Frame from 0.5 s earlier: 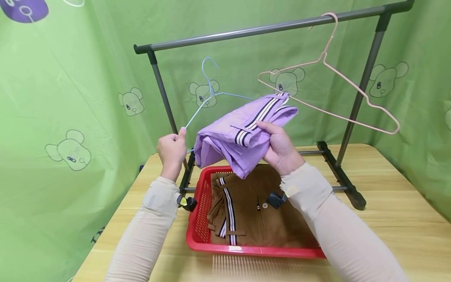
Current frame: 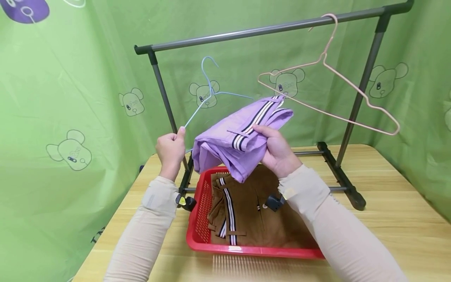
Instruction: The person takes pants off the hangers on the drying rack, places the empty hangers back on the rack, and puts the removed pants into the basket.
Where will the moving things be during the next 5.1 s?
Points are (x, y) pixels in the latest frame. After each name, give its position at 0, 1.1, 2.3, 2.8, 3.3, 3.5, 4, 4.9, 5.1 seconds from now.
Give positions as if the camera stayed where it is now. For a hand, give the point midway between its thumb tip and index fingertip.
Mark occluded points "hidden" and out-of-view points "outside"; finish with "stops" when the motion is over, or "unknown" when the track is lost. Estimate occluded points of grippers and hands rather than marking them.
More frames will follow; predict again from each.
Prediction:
purple pants: (237, 139) (227, 153) (225, 170) (226, 174) (231, 179) (234, 180) (240, 185) (241, 192) (243, 195)
left hand: (195, 136) (192, 135) (189, 135) (184, 135) (184, 136) (184, 136) (184, 136) (184, 131) (184, 131)
right hand: (261, 123) (252, 138) (247, 155) (247, 159) (253, 163) (256, 166) (263, 172) (255, 178) (256, 182)

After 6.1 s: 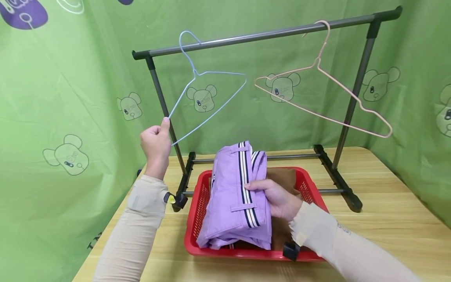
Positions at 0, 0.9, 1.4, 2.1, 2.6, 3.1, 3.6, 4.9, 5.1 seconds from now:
purple pants: (237, 197) (242, 203) (246, 205) (249, 207) (252, 208) (253, 208) (256, 209) (266, 207) (265, 208)
left hand: (180, 128) (184, 122) (189, 121) (193, 124) (190, 124) (176, 128) (174, 142) (194, 156) (201, 161)
right hand: (251, 185) (258, 191) (263, 193) (268, 197) (274, 198) (276, 199) (279, 199) (295, 209) (298, 211)

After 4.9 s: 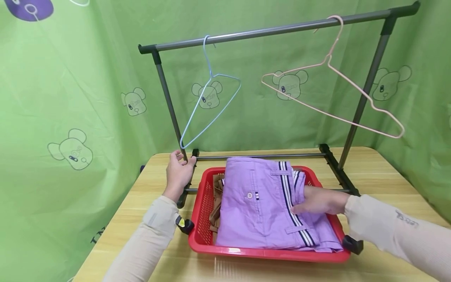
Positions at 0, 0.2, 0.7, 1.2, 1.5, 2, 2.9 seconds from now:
red plastic basket: (264, 214) (264, 214) (264, 214) (273, 215) (274, 215) (272, 213) (269, 212)
left hand: (199, 154) (207, 159) (215, 166) (214, 170) (221, 179) (221, 182) (219, 183)
right hand: (302, 209) (305, 211) (308, 214) (313, 216) (315, 218) (313, 217) (313, 214)

